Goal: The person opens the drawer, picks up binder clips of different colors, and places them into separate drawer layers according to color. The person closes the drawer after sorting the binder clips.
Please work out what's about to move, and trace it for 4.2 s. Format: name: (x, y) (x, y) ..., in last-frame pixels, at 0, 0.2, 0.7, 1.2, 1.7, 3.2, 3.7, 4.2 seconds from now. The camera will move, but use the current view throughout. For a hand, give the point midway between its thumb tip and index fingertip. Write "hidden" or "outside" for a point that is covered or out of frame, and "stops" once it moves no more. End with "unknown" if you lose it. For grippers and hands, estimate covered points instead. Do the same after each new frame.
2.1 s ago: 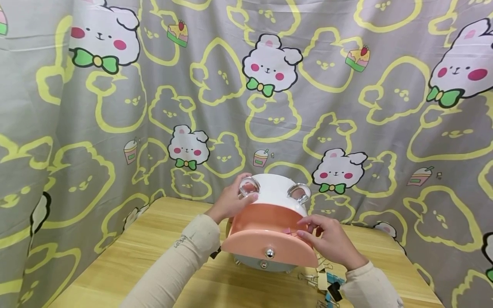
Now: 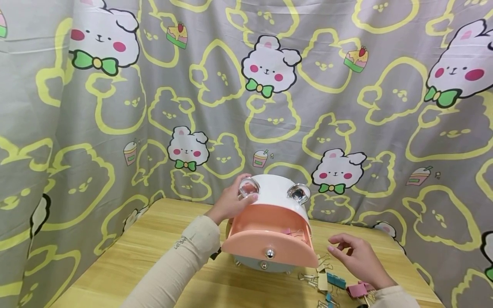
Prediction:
right hand: (329, 246) (332, 249) (338, 256) (343, 264) (346, 272) (349, 294) unknown

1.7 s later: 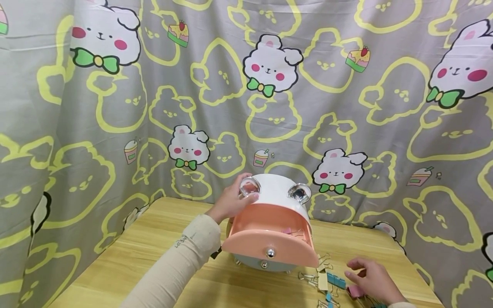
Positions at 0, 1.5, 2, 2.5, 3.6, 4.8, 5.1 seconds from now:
large pink binder clip: (356, 291) (354, 291) (354, 290) (354, 289) (355, 283) (346, 266) (344, 263)
right hand: (346, 272) (349, 294) unknown

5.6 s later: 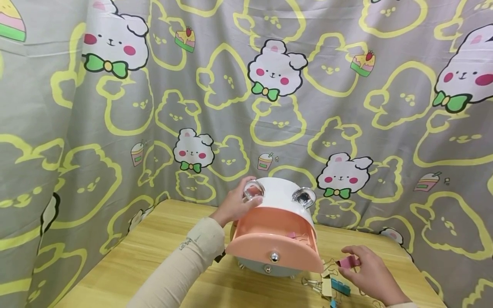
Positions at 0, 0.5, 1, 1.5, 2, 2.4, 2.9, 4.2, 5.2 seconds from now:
large pink binder clip: (347, 263) (345, 259) (341, 254) (339, 250) (338, 246) (338, 244) (337, 241) (333, 235) (326, 231)
right hand: (341, 263) (338, 259) (336, 255) (334, 251) (335, 248) (334, 244) (333, 242) (328, 237) (320, 232)

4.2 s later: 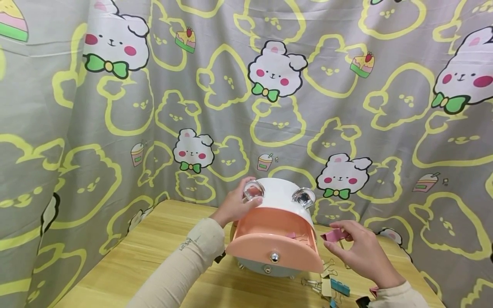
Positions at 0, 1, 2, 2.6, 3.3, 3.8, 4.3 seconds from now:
large pink binder clip: (333, 235) (326, 231) (314, 228) (307, 227) (300, 227) (293, 225) (288, 224)
right hand: (328, 237) (320, 232) (311, 230) (303, 228) (297, 228) (291, 227) (287, 227)

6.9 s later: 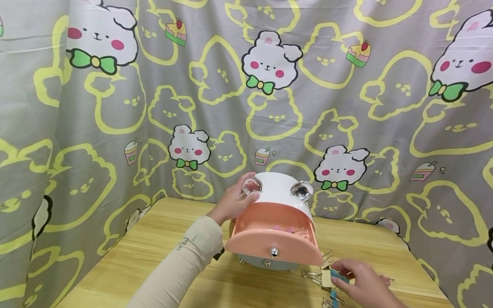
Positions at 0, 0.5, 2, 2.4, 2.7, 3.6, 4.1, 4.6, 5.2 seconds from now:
small pink binder clip: hidden hidden (343, 303) (342, 302) (340, 296) (340, 272) (341, 259) (340, 246) (337, 238)
right hand: (332, 278) (334, 302) outside (339, 302) (337, 296) (334, 273) (335, 260) (335, 251) (333, 241)

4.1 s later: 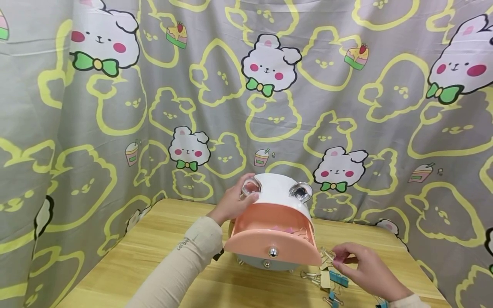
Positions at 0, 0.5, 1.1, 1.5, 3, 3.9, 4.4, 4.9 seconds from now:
small pink binder clip: (339, 259) (339, 246) (335, 239) (331, 233) (300, 222) (297, 226) stops
right hand: (334, 261) (333, 251) (331, 241) (328, 237) (298, 228) (297, 225) (308, 224) (335, 232)

